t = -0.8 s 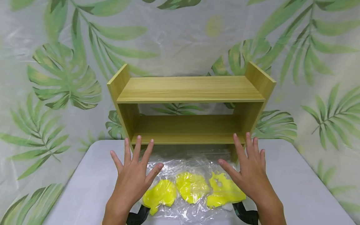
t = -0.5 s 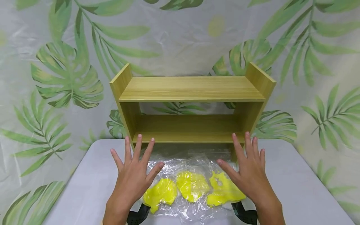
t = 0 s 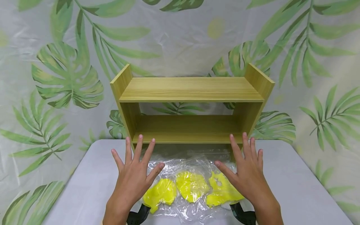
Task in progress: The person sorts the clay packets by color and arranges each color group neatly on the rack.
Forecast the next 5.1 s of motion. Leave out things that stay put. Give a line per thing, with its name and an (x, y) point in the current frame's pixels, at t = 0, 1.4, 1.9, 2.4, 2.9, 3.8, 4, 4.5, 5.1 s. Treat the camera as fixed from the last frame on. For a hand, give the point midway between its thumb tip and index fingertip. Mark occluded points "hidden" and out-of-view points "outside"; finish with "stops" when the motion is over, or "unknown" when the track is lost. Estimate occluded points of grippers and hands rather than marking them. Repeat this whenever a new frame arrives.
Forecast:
bag of yellow clay, lobed lump: (161, 193) (161, 193) (161, 193) (161, 193) (161, 193) (161, 193) (161, 191) (154, 186) (156, 186)
left hand: (162, 152) (165, 158) (165, 164) (163, 164) (156, 165) (147, 188) (146, 185) (143, 174) (153, 180)
right hand: (225, 149) (248, 134) (242, 132) stops

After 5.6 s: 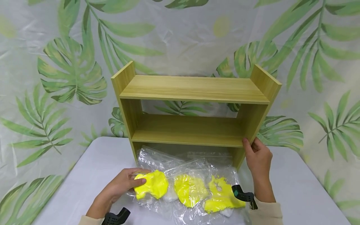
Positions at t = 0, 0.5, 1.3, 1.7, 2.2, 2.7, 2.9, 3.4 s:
bag of yellow clay, lobed lump: (152, 184) (148, 178) (151, 176) (149, 167) (153, 147) (156, 115) (156, 103) (162, 76)
left hand: (151, 175) (145, 170) (145, 168) (142, 158) (144, 139) (148, 108) (150, 96) (159, 70)

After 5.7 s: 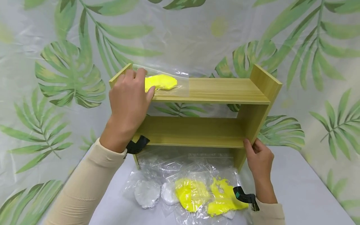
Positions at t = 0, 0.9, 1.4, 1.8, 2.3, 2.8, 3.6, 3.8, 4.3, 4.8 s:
bag of yellow clay, round lump: (191, 194) (191, 194) (191, 194) (191, 194) (191, 194) (191, 194) (193, 195) (193, 195) (188, 192) (183, 185)
left hand: (152, 84) (156, 136) (164, 157) (166, 165) (167, 170) (172, 179) (180, 191) (179, 192) (179, 182) (174, 173)

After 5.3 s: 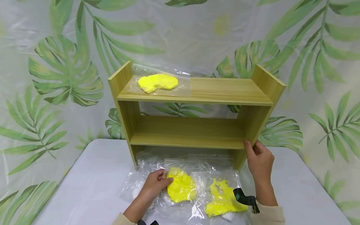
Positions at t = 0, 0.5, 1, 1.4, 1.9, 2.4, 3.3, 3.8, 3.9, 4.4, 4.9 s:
bag of yellow clay, round lump: (181, 186) (180, 185) (180, 186) (180, 186) (180, 186) (180, 187) (179, 184) (174, 177) (174, 176) (174, 175) (177, 176)
left hand: (174, 176) (171, 173) (171, 173) (171, 173) (171, 173) (171, 173) (170, 170) (165, 164) (164, 163) (162, 160) (166, 161)

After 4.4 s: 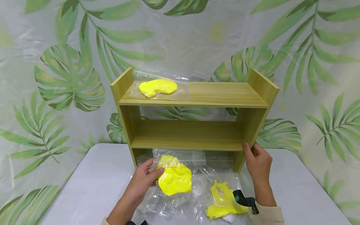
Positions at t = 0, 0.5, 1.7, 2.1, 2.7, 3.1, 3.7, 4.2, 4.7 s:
bag of yellow clay, round lump: (174, 176) (177, 177) (188, 134) (190, 116) (197, 89) (196, 76) (193, 77) (192, 82) (192, 86)
left hand: (162, 163) (167, 163) (174, 121) (176, 103) (181, 74) (182, 63) (185, 66) (183, 74) (179, 79)

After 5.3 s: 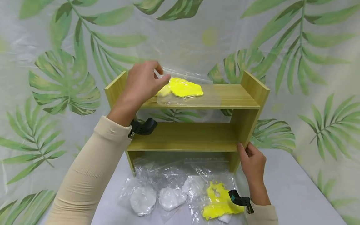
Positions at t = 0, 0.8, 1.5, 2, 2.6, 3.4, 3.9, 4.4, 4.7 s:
bag of yellow clay, ragged piece: (221, 202) (221, 202) (221, 202) (221, 202) (221, 202) (221, 202) (220, 201) (214, 196) (215, 195)
left hand: (169, 77) (172, 126) (181, 157) (186, 163) (192, 177) (197, 199) (199, 196) (196, 184) (199, 179)

